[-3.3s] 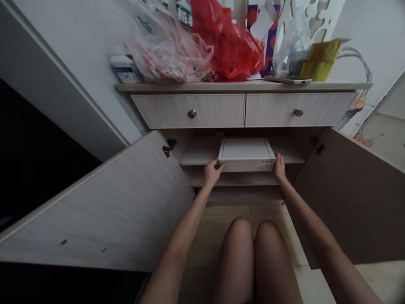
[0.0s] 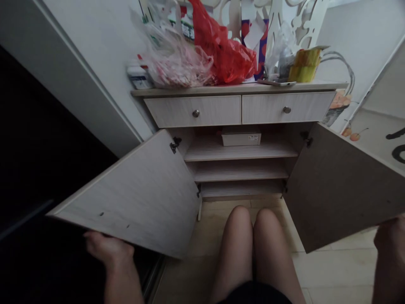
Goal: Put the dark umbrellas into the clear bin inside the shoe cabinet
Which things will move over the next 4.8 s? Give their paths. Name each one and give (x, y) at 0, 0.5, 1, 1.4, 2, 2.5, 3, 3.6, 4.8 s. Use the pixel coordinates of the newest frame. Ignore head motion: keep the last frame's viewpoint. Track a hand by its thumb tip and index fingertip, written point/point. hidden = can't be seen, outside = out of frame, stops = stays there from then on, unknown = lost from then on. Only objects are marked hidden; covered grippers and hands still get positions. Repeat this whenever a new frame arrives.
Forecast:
left-hinged wooden cabinet door: (139, 201) (184, 190) (207, 172) (208, 169) (207, 164) (207, 164) (205, 167) (205, 167) (207, 170)
right-hinged wooden cabinet door: (325, 187) (309, 185) (282, 170) (277, 165) (276, 161) (276, 162) (277, 165) stops
left hand: (94, 224)/(111, 203) (172, 211)/(169, 208) (227, 172)/(227, 171) (236, 159)/(235, 159) (237, 152)/(236, 153) (238, 150)/(236, 151) (227, 143)/(225, 155) (227, 161)/(224, 147) (232, 165)/(234, 165)

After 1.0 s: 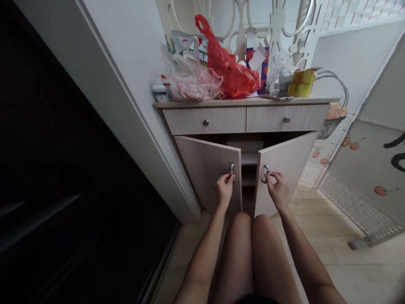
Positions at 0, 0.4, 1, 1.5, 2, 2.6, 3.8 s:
right-hinged wooden cabinet door: (283, 173) (278, 169) (278, 166) (277, 167) (278, 168) stops
left hand: (232, 175)/(232, 175) (240, 164)/(239, 164) (241, 157)/(240, 158) (242, 156)/(241, 156) (232, 148)/(231, 159) (233, 164)/(229, 152) (236, 169)/(238, 170)
right hand: (267, 174)/(267, 175) (254, 160)/(255, 162) (251, 154)/(252, 157) (250, 153)/(251, 155) (258, 148)/(263, 157) (263, 159)/(263, 144) (257, 166)/(255, 166)

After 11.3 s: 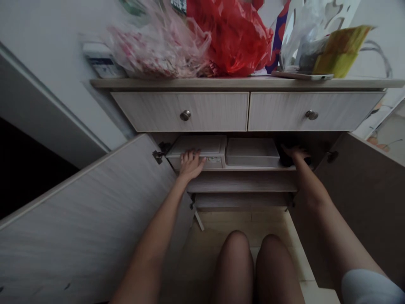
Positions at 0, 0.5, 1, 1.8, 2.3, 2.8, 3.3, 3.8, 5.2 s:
left-hinged wooden cabinet door: (108, 228) (108, 228) (108, 228) (187, 204) (204, 187) (203, 180) stops
right-hinged wooden cabinet door: (361, 207) (361, 207) (360, 212) (312, 192) (291, 186) (289, 180) (290, 179) (293, 183) (293, 183)
left hand: (203, 159)/(200, 151) (202, 156)/(200, 149) outside (185, 243)/(186, 233) (236, 183)/(236, 183) (241, 170)/(240, 170) (241, 164)/(241, 165) (242, 163)/(241, 164) (226, 164)/(231, 185)

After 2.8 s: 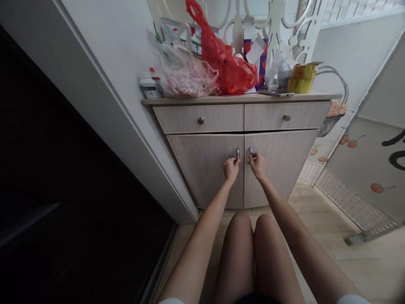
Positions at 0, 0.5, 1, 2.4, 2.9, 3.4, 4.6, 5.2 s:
left-hinged wooden cabinet door: (210, 171) (209, 169) (209, 171) (209, 171) (209, 171) (209, 169) (201, 185) (178, 199)
right-hinged wooden cabinet door: (278, 169) (277, 167) (278, 168) (278, 168) (278, 168) (277, 168) (289, 178) (309, 190)
left hand: (239, 161)/(238, 161) (239, 157)/(239, 158) (240, 156)/(239, 157) (229, 151)/(232, 167) (229, 151)/(232, 166) (240, 154)/(240, 153) (207, 198)/(207, 194) (158, 221)/(157, 217)
right hand: (250, 154)/(251, 157) (248, 152)/(250, 153) (248, 150)/(249, 153) (264, 145)/(262, 162) (262, 146)/(260, 161) (248, 154)/(248, 153) (280, 185)/(280, 185) (328, 208)/(326, 207)

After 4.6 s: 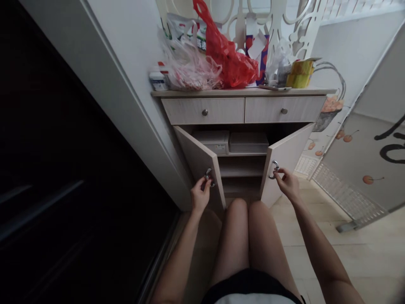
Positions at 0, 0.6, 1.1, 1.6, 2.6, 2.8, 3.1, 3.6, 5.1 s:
clear plastic bin: (248, 143) (248, 143) (248, 143) (248, 143) (249, 142) (250, 145) (252, 172) (250, 189) (252, 190)
left-hinged wooden cabinet door: (204, 171) (183, 183) (171, 181) (155, 179) stops
right-hinged wooden cabinet door: (283, 166) (300, 176) (329, 179) (331, 175) stops
left hand: (210, 180)/(209, 178) (167, 198)/(165, 195) unknown
right hand: (274, 170)/(275, 172) (314, 189)/(314, 190) (361, 197)/(362, 199) (352, 182)/(346, 176) (266, 144)/(265, 145) (271, 153)/(269, 154) (277, 183)/(274, 184) (275, 197)/(271, 199) unknown

